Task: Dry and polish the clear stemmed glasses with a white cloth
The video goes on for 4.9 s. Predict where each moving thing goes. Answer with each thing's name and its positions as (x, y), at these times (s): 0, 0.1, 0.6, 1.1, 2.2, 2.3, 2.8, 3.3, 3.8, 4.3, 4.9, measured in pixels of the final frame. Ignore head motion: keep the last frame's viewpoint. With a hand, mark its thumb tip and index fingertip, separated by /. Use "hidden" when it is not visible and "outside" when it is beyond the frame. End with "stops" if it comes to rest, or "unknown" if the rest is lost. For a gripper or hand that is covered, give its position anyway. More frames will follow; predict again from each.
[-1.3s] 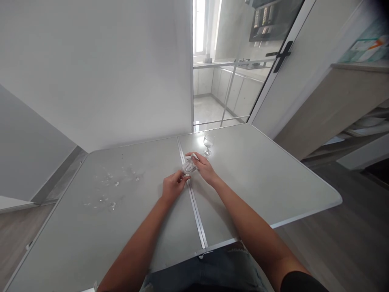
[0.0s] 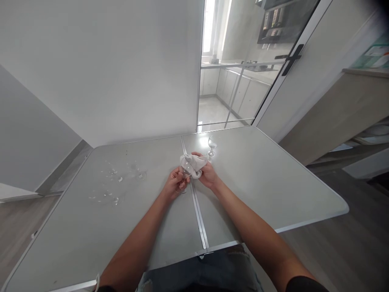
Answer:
white cloth: (195, 165) (196, 166) (194, 164) (193, 168) (195, 169) (194, 164) (194, 167) (195, 163) (196, 165) (188, 165) (185, 167)
left hand: (182, 173)/(182, 177) (182, 173)/(182, 178) (182, 171)/(182, 175) (187, 172)/(188, 177) (194, 182)/(191, 189) (192, 177)/(189, 184) (194, 179)/(191, 186) (187, 177)/(186, 181) (191, 179)/(190, 185) (187, 172)/(188, 178) (184, 170)/(185, 177)
right hand: (194, 164)/(194, 154) (193, 166)/(189, 157) (206, 154)/(194, 161) (197, 164)/(192, 162) (200, 170)/(190, 158) (195, 169)/(192, 154) (196, 172)/(193, 154) (189, 175)/(188, 169) (191, 172)/(189, 173) (197, 159)/(187, 156) (187, 170)/(184, 160)

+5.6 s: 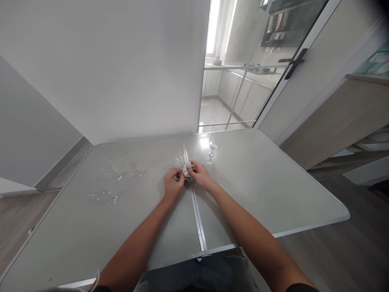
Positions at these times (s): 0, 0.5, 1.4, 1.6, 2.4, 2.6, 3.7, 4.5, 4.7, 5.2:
white cloth: (187, 171) (182, 183) (182, 182) (183, 176) (182, 185) (184, 174) (189, 166) (191, 174) (190, 177) (214, 161)
clear stemmed glass: (181, 166) (177, 170) (178, 169) (177, 168) (177, 169) (178, 166) (171, 173) (168, 169) (173, 169) (217, 154)
left hand: (182, 172)/(183, 177) (173, 167)/(181, 164) (169, 163)/(182, 164) (172, 164)/(179, 163) (170, 163)/(181, 163) (174, 166)/(180, 160) (183, 170)/(179, 170) (178, 165)/(175, 166) (180, 166)/(180, 167) (188, 173)/(183, 163)
right hand: (185, 170)/(186, 167) (183, 177)/(183, 179) (184, 174)/(185, 177) (183, 175)/(185, 175) (182, 176)/(183, 179) (184, 171)/(185, 174) (191, 165)/(190, 163) (194, 165)/(193, 172) (184, 172)/(184, 172) (210, 154)/(208, 153)

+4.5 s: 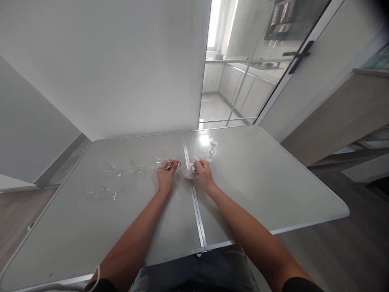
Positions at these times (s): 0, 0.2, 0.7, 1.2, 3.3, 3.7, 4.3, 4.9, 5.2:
white cloth: (191, 171) (190, 174) (214, 158) (229, 163) (157, 168) (172, 179) (190, 186) (191, 163) (192, 163)
clear stemmed glass: (168, 166) (172, 166) (218, 150) (233, 150) (230, 147) stops
clear stemmed glass: (134, 166) (134, 166) (134, 166) (134, 166) (130, 173) (165, 152) (173, 163) (168, 161) (168, 161)
left hand: (177, 162)/(175, 163) (180, 163)/(180, 164) (188, 170)/(183, 160) (185, 166)/(190, 171) (182, 166)/(185, 170) unknown
right hand: (194, 161)/(193, 169) (184, 168)/(184, 169) (211, 151)/(209, 150) (231, 150)/(231, 152) (130, 173)/(129, 160) (169, 155)/(173, 157) (186, 166)/(187, 166) (202, 153)/(198, 153) (203, 153)/(202, 150)

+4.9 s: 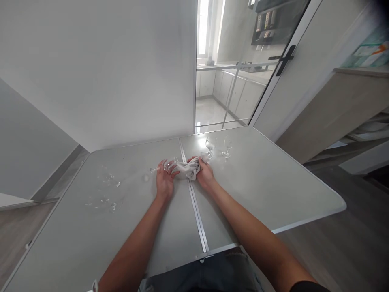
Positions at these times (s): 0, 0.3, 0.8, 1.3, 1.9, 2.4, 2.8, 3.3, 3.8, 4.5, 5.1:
white cloth: (188, 168) (190, 168) (188, 173) (180, 173) (180, 177) (181, 174) (181, 178) (186, 177) (188, 176) (192, 175) (194, 176)
clear stemmed glass: (166, 167) (166, 168) (172, 168) (170, 168) (170, 170) (170, 170) (171, 168) (175, 171) (178, 171) (183, 173) (185, 174)
left hand: (162, 166)/(166, 161) (161, 166)/(165, 161) (177, 170)/(178, 169) (170, 167)/(175, 166) (170, 167)/(173, 170) (170, 167)/(174, 166) (170, 168)/(174, 166) (173, 168)/(178, 168) (178, 170)/(181, 166) (184, 173)/(184, 167) (187, 177)/(186, 169)
right hand: (199, 157)/(195, 157) (200, 157)/(199, 154) (190, 168)/(191, 153) (182, 177)/(178, 162) (176, 190)/(172, 167) (184, 174)/(178, 163) (186, 169)/(181, 162) (189, 166)/(184, 162) (191, 164)/(186, 161) (195, 160)/(193, 162) (196, 160)/(193, 162)

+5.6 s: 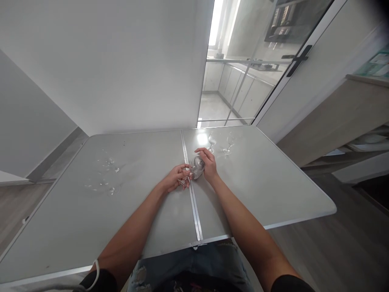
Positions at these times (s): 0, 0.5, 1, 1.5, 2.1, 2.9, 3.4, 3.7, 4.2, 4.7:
white cloth: (198, 166) (200, 154) (200, 158) (196, 158) (198, 158) (197, 156) (193, 155) (191, 158) (192, 155) (186, 160)
clear stemmed glass: (193, 169) (188, 162) (187, 160) (189, 162) (189, 161) (190, 159) (189, 162) (189, 163) (184, 160) (180, 160)
left hand: (188, 170)/(193, 168) (186, 167)/(189, 162) (183, 166)/(188, 170) (187, 168)/(190, 173) (186, 167)/(189, 171) (187, 167)/(187, 170) (184, 172)/(184, 175) (185, 171)/(187, 171) (185, 165)/(186, 168) (183, 164)/(174, 163)
right hand: (201, 152)/(199, 151) (206, 149)/(198, 149) (206, 150)/(198, 150) (197, 160)/(190, 163) (196, 158)/(191, 158) (193, 159)/(193, 148) (187, 166)/(181, 160) (190, 162)/(186, 156) (188, 159)/(188, 159) (183, 163)/(184, 164)

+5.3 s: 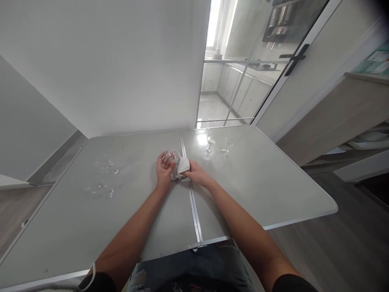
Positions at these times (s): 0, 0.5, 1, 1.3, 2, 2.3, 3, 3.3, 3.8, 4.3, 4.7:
white cloth: (182, 166) (182, 169) (178, 172) (177, 174) (179, 173) (179, 170) (183, 178) (185, 173) (190, 175) (191, 183) (196, 182)
clear stemmed glass: (173, 161) (171, 160) (170, 159) (171, 160) (172, 161) (172, 161) (177, 164) (178, 166) (171, 163) (178, 164) (189, 161)
left hand: (174, 163)/(168, 153) (167, 158)/(164, 151) (168, 158)/(166, 153) (169, 158)/(167, 153) (169, 158)/(167, 156) (167, 157)/(167, 156) (173, 160)/(175, 152) (173, 161)/(177, 153) (166, 158)/(168, 150) (178, 167)/(173, 153) (174, 165)/(174, 152)
right hand: (179, 173)/(177, 167) (180, 178)/(175, 171) (186, 176)/(180, 178) (182, 180)/(175, 179) (186, 177)/(183, 179) (184, 175)/(182, 177) (178, 169)/(177, 170) (183, 162)/(182, 166) (189, 167)/(186, 164) (180, 175)/(182, 177) (188, 171)/(188, 174)

